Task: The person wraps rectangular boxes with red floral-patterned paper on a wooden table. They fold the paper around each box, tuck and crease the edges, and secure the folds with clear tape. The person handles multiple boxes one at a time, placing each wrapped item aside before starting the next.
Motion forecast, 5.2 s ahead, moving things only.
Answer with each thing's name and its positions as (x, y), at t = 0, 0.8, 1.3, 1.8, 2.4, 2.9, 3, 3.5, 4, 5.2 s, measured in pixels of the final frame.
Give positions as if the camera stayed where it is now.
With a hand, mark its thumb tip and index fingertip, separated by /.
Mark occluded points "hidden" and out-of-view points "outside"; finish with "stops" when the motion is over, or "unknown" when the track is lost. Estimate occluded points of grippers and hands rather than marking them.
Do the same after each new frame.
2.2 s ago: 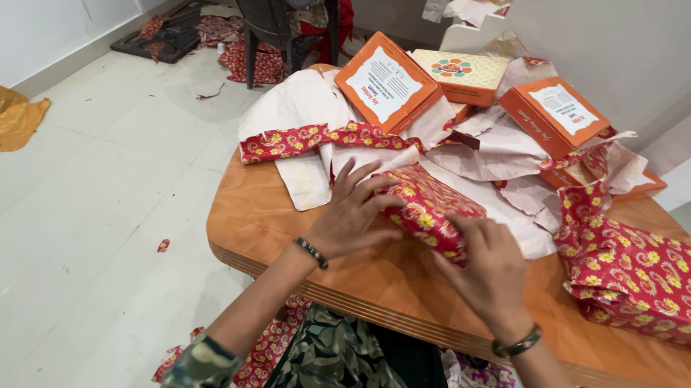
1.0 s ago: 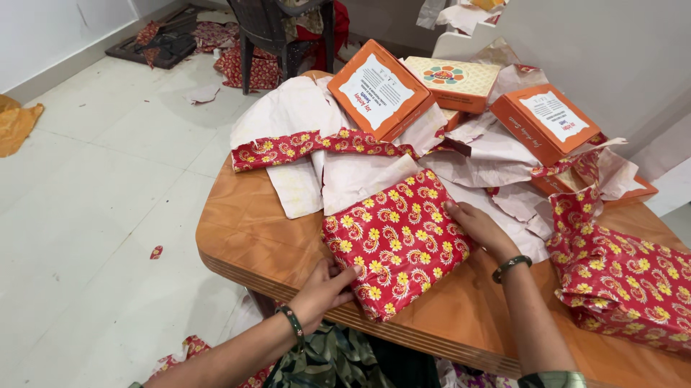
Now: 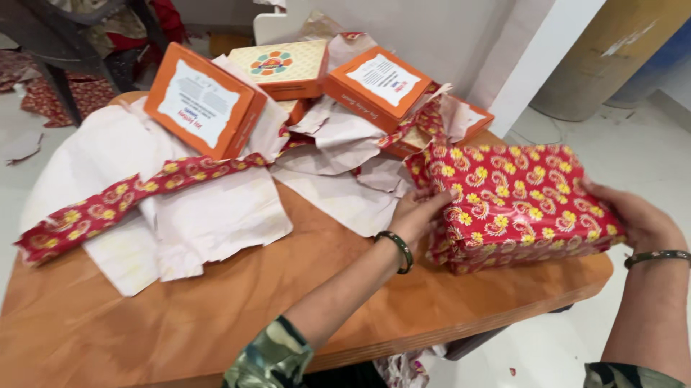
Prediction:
box wrapped in red floral paper: (524, 199) (483, 203) stops
orange and cream sweet box: (204, 101) (204, 101) (204, 101) (201, 101) (220, 103) (259, 96) (258, 93) (203, 175) (209, 207) (189, 221)
red floral wrapping sheet with white back: (119, 162) (119, 162) (119, 162) (119, 162) (119, 162) (169, 144) (164, 147) (185, 249) (185, 265) (185, 265)
left hand: (452, 193)/(439, 190) (425, 194)/(423, 193) (268, 217)/(260, 206) (268, 219)/(258, 209) (266, 215)/(258, 202) (219, 174)/(212, 148) (215, 174)/(214, 173) (261, 316)/(262, 309) (153, 251)/(162, 244) (161, 232)/(158, 221)
right hand: (581, 180)/(574, 196) (585, 170)/(606, 156) (292, 201)/(290, 193) (245, 122)/(259, 129) (259, 118)/(283, 106) (317, 135)/(326, 103) (316, 134)/(329, 102) (228, 216)/(207, 185) (228, 229)/(212, 205) (243, 254)/(230, 218)

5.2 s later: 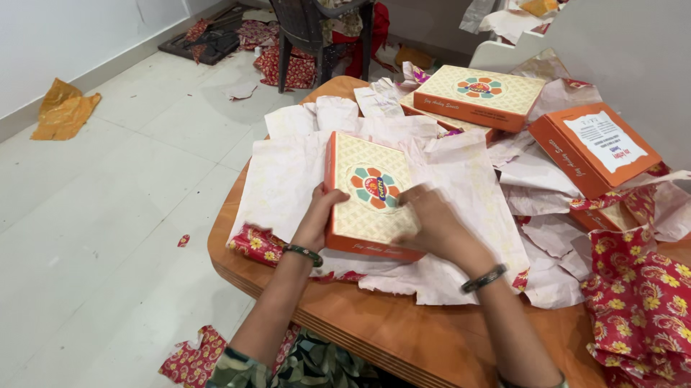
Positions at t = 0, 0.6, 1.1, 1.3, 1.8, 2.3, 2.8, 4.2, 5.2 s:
orange and cream sweet box: (373, 194) (373, 195) (406, 215) (406, 222) (411, 230) (413, 233) (415, 231) (409, 226) (382, 227)
red floral wrapping sheet with white back: (432, 199) (441, 211) (469, 236) (361, 201) (361, 201) (361, 201) (485, 245) (483, 229) (429, 200)
left hand: (345, 193)/(338, 183) (342, 199)/(336, 181) (381, 208)/(374, 196) (384, 218)/(374, 206) (385, 236)/(377, 219) (387, 240)/(380, 222) (417, 237)/(419, 203) (465, 310)/(466, 279) (461, 285)/(451, 282)
right hand: (400, 241)/(403, 206) (493, 201)/(517, 165) (543, 245)/(559, 222) (541, 241)/(558, 222) (447, 248)/(465, 236) (452, 251)/(462, 242) (539, 228)/(570, 218) (520, 205)/(514, 203) (421, 222)/(414, 215)

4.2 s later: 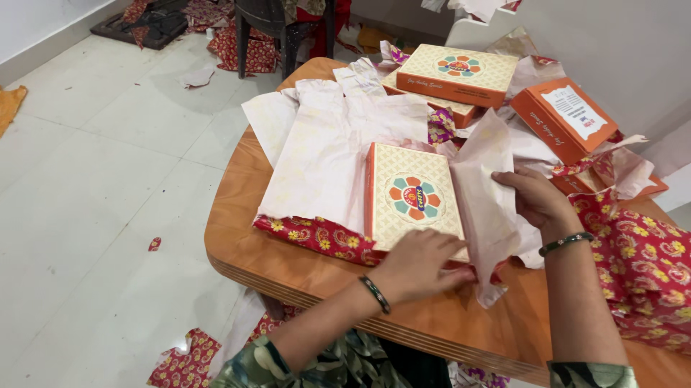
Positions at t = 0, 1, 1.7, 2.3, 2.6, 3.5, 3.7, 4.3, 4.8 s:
orange and cream sweet box: (413, 198) (391, 201) (391, 201) (391, 201) (391, 201) (391, 201) (391, 201) (391, 201) hidden
red floral wrapping sheet with white back: (470, 199) (416, 177) (423, 208) (419, 208) (418, 203) (403, 220) (400, 221) (396, 214) (382, 212)
left hand: (461, 276)/(458, 247) (457, 253)/(446, 251) (409, 181)/(403, 154) (399, 180)/(402, 146) (398, 180)/(399, 148) (380, 176)/(358, 150) (355, 159)/(343, 145) (361, 142)/(346, 119) (342, 151)/(343, 146)
right hand: (498, 175)/(492, 174) (409, 199)/(401, 192) (445, 156)/(436, 161) (433, 148)/(435, 154) (441, 139)/(446, 133) (404, 191)/(409, 168) stops

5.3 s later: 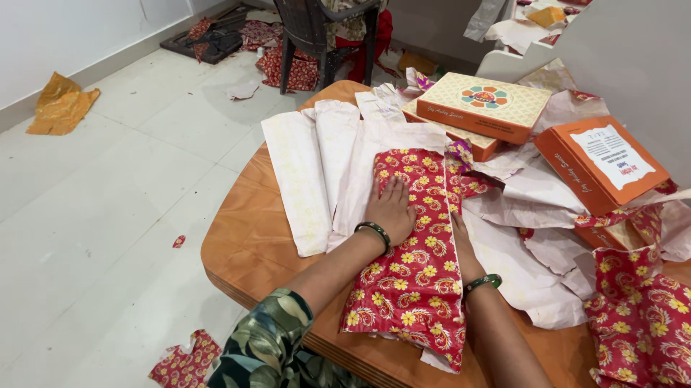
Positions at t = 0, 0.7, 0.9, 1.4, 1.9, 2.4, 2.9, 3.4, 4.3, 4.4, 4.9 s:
red floral wrapping sheet with white back: (410, 248) (406, 236) (404, 236) (406, 235) (406, 242) (412, 251) (411, 256) (413, 256) (411, 249) (410, 245) (418, 208)
left hand: (413, 205)/(402, 181) (457, 264)/(443, 216) (433, 253)/(439, 221) (435, 257)/(439, 239) (446, 246)/(440, 251) (426, 249)/(430, 220) (432, 257)/(427, 222) (431, 255)/(429, 221) (428, 246)/(428, 212) (427, 244)/(428, 208) (439, 214)/(443, 182)
right hand: (430, 238)/(434, 213) (438, 226)/(433, 213) (434, 224)/(427, 207) (439, 220)/(428, 203) (429, 222)/(443, 187) (448, 224)/(460, 183) (428, 220)/(425, 199) (449, 208)/(457, 195) (455, 219)/(448, 222) (452, 223)/(446, 220) (461, 202)/(464, 194)

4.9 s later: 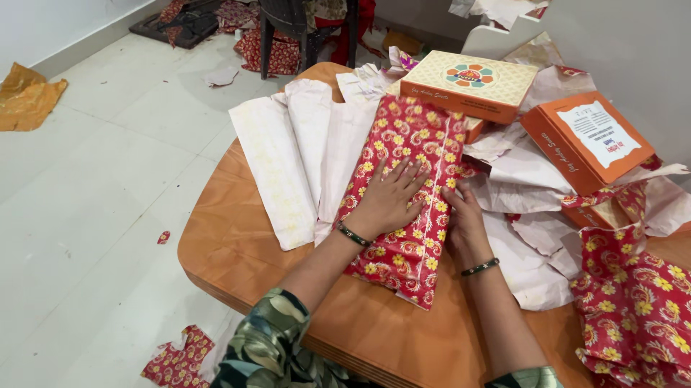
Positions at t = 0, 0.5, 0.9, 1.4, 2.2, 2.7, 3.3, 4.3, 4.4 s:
left hand: (422, 203)/(426, 169) (416, 202)/(417, 175) (413, 198)/(409, 183) (401, 203)/(403, 189) (402, 208)/(402, 190) (404, 208)/(403, 191) (404, 202)/(404, 190) stops
right hand: (445, 189)/(448, 180) (439, 189)/(435, 186) (431, 213)/(433, 200) (396, 279)/(388, 246) (405, 299)/(385, 238) (413, 286)/(406, 246) (397, 276)/(395, 258) (384, 273)/(383, 255) (385, 265)/(380, 247)

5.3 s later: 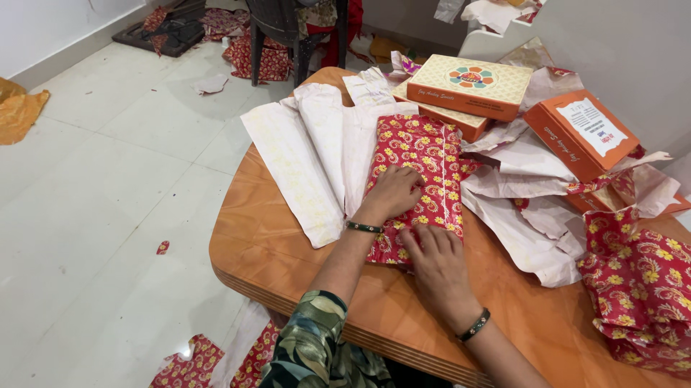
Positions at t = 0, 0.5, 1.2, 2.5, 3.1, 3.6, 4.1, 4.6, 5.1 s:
left hand: (419, 189)/(420, 182) (418, 192)/(418, 182) (417, 192)/(416, 189) (439, 257)/(450, 248) (442, 255)/(445, 249) (429, 288)/(432, 281) (410, 281)/(412, 261) (413, 288)/(421, 274) (361, 233)/(366, 210)
right hand: (416, 262)/(407, 230) (439, 251)/(435, 227) (467, 244)/(447, 223) (466, 236)/(449, 225) (447, 240)/(446, 225) (443, 240)/(448, 226) (444, 240)/(448, 224) stops

